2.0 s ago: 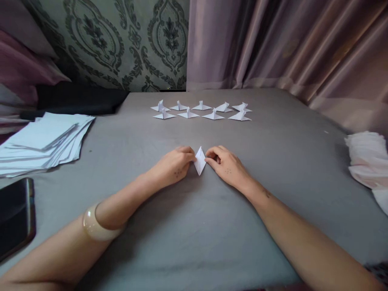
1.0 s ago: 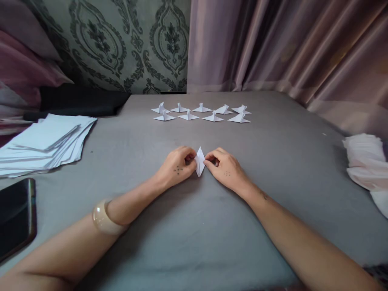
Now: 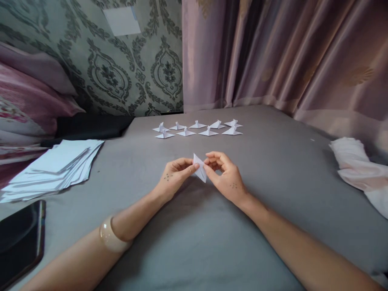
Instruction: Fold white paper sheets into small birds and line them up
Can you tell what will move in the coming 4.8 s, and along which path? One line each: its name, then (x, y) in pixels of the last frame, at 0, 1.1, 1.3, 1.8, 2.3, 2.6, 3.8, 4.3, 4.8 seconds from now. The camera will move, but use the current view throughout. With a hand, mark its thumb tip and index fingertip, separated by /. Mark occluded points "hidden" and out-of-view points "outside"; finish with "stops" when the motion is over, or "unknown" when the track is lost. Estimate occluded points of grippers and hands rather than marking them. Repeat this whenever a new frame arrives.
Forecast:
white folded paper bird: (200, 168) (205, 165) (202, 168) (201, 169) (199, 170) (199, 171) (203, 179) (203, 180) (204, 183)
left hand: (199, 165)/(199, 165) (200, 168)/(202, 165) (200, 169)/(200, 167) (202, 170)/(199, 170) (203, 169)/(196, 161) (202, 168)/(201, 167) (208, 175)/(206, 177) (208, 174)/(206, 177) (209, 178)/(207, 179)
right hand: (206, 167)/(207, 156) (208, 164)/(202, 164) (205, 167)/(202, 169) (204, 170)/(200, 170) (202, 170)/(198, 169) (202, 171)/(201, 169) (207, 164)/(207, 169) (204, 168)/(206, 174) (207, 164)/(206, 172)

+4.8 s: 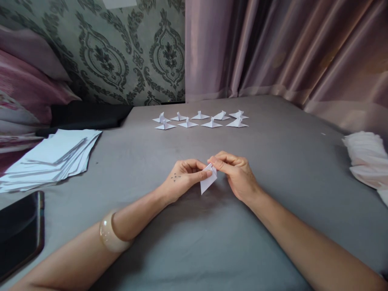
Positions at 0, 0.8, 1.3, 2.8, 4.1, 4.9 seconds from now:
white folded paper bird: (208, 178) (202, 166) (199, 167) stops
left hand: (214, 173)/(211, 174) (202, 162)/(199, 157) (191, 170)/(199, 165) (194, 164)/(193, 168) (192, 178)/(195, 175) (187, 177)/(189, 178)
right hand: (212, 158)/(210, 167) (206, 163)/(206, 160) (208, 169)/(201, 166) (205, 164)/(205, 167) (209, 170)/(199, 168) (212, 170)/(200, 168)

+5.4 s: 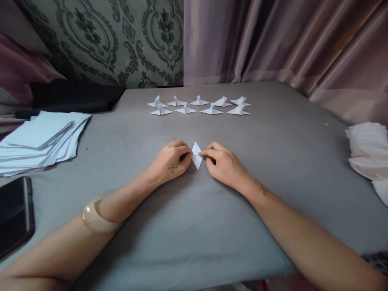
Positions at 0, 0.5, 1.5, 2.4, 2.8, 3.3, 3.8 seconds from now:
left hand: (187, 155)/(193, 157) (190, 155)/(197, 155) (200, 152)/(192, 156) (200, 147)/(196, 156) (195, 155)/(193, 160) (188, 158)/(195, 157) (193, 155)/(193, 159)
right hand: (210, 157)/(199, 155) (212, 158)/(202, 155) (213, 152)/(208, 146) (205, 149)/(207, 142) (210, 154)/(206, 149) (207, 160)/(201, 159) (205, 153)/(205, 158)

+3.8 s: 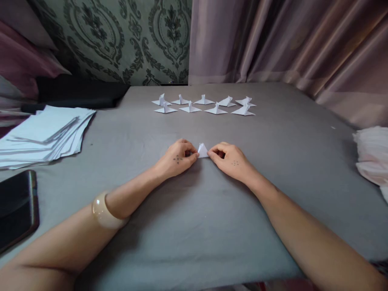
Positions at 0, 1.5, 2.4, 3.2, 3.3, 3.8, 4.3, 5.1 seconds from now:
left hand: (198, 155)/(197, 158) (197, 156)/(203, 159) (193, 168)/(193, 172) (194, 157)/(197, 155) (193, 158)/(197, 156) (190, 155)/(196, 153) (197, 156)/(199, 158) (198, 154)/(196, 157)
right hand: (210, 153)/(209, 158) (208, 153)/(211, 156) (207, 154)/(210, 155) (216, 160)/(206, 161) (216, 160)/(207, 163) (206, 161)/(204, 157) (205, 159)/(206, 160) (207, 155)/(205, 157)

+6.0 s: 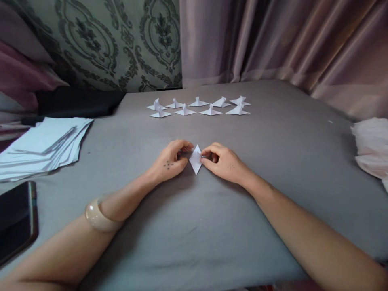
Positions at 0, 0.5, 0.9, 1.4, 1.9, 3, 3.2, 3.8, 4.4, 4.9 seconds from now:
left hand: (182, 159)/(192, 149) (179, 155)/(189, 146) (193, 159)/(195, 153) (195, 156)/(195, 157) (195, 155)/(198, 156) (197, 157)/(200, 158) stops
right hand: (204, 160)/(201, 157) (205, 157)/(200, 155) (208, 155)/(204, 151) (205, 158)/(200, 155) (195, 151)/(197, 156) (199, 152)/(200, 157) (200, 153)/(203, 158) stops

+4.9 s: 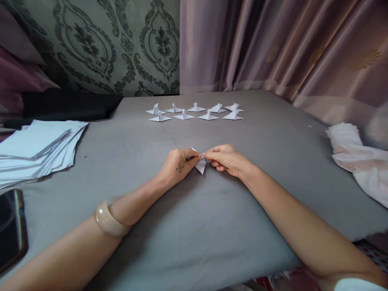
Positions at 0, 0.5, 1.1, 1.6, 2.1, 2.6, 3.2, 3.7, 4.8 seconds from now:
white folded paper bird: (201, 162) (201, 162) (201, 163) (201, 163) (198, 162) (194, 156) (197, 152) (199, 155) (196, 158)
left hand: (201, 158)/(203, 160) (202, 157)/(203, 159) (202, 157)/(203, 159) (201, 157)/(202, 160) (199, 155)/(200, 158) (191, 157)/(188, 158) (186, 155)/(191, 152) (192, 158)/(194, 158) (196, 157)/(197, 157)
right hand: (202, 157)/(206, 158) (202, 155)/(206, 158) (204, 157)/(203, 158) (206, 156)/(204, 158) (206, 156)/(203, 157) (196, 167)/(203, 165) (205, 158)/(202, 158) (209, 157)/(204, 156) (204, 158)/(201, 159)

